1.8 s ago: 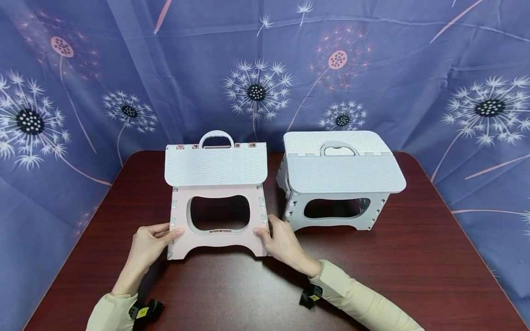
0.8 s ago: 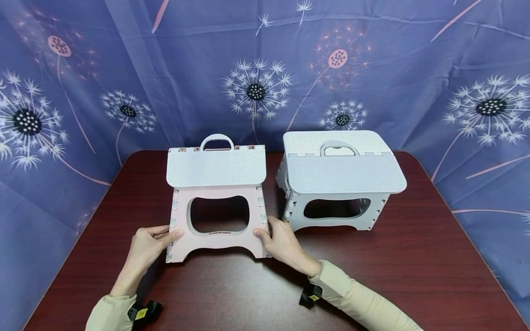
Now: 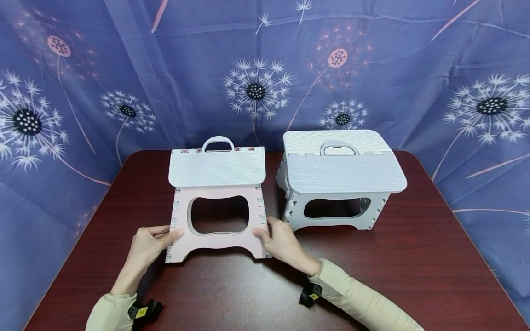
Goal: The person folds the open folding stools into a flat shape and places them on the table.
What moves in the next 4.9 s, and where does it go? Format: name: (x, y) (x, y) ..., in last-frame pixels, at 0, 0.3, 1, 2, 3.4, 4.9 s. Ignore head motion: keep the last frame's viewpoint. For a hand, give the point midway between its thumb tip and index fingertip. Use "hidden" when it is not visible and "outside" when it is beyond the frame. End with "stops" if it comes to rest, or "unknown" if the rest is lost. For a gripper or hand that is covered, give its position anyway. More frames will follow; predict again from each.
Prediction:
pink and white folding stool: (218, 198) (218, 199) (218, 201) (218, 203) (217, 207) (218, 209)

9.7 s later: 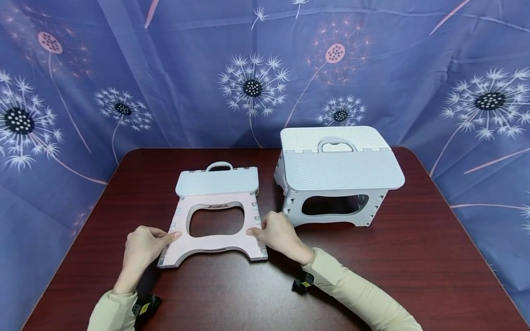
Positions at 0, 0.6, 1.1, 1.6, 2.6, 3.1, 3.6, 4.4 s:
left hand: (176, 236) (177, 238) (177, 238) (177, 238) (176, 238) (176, 236) (176, 237) (177, 214)
right hand: (259, 234) (259, 235) (259, 235) (258, 235) (259, 236) (262, 235) (265, 231) (270, 230)

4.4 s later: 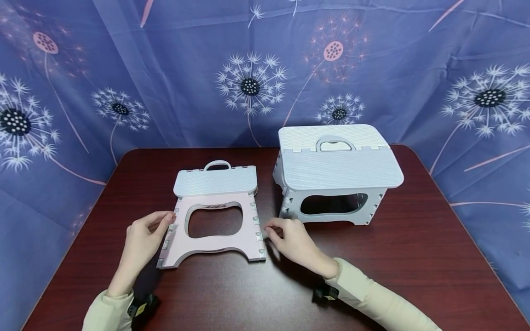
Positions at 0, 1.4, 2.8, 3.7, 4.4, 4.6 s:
left hand: (175, 214) (209, 219) (223, 221) (231, 223) (237, 226) (238, 227)
right hand: (268, 230) (283, 230) (309, 218) (321, 211) (333, 208) (335, 208)

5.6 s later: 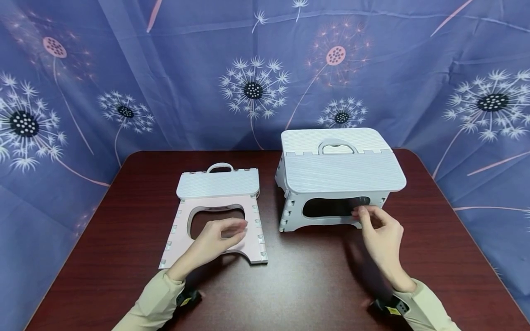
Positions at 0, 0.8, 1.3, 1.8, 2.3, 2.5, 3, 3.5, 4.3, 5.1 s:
left hand: (248, 230) (254, 227) (262, 226) (266, 224) (272, 220) (273, 220) (280, 216) (287, 213) (296, 213) (299, 213)
right hand: (361, 209) (378, 208) (384, 206) (390, 206) (388, 206) (387, 204) (386, 207) (378, 209) (371, 208) (368, 213)

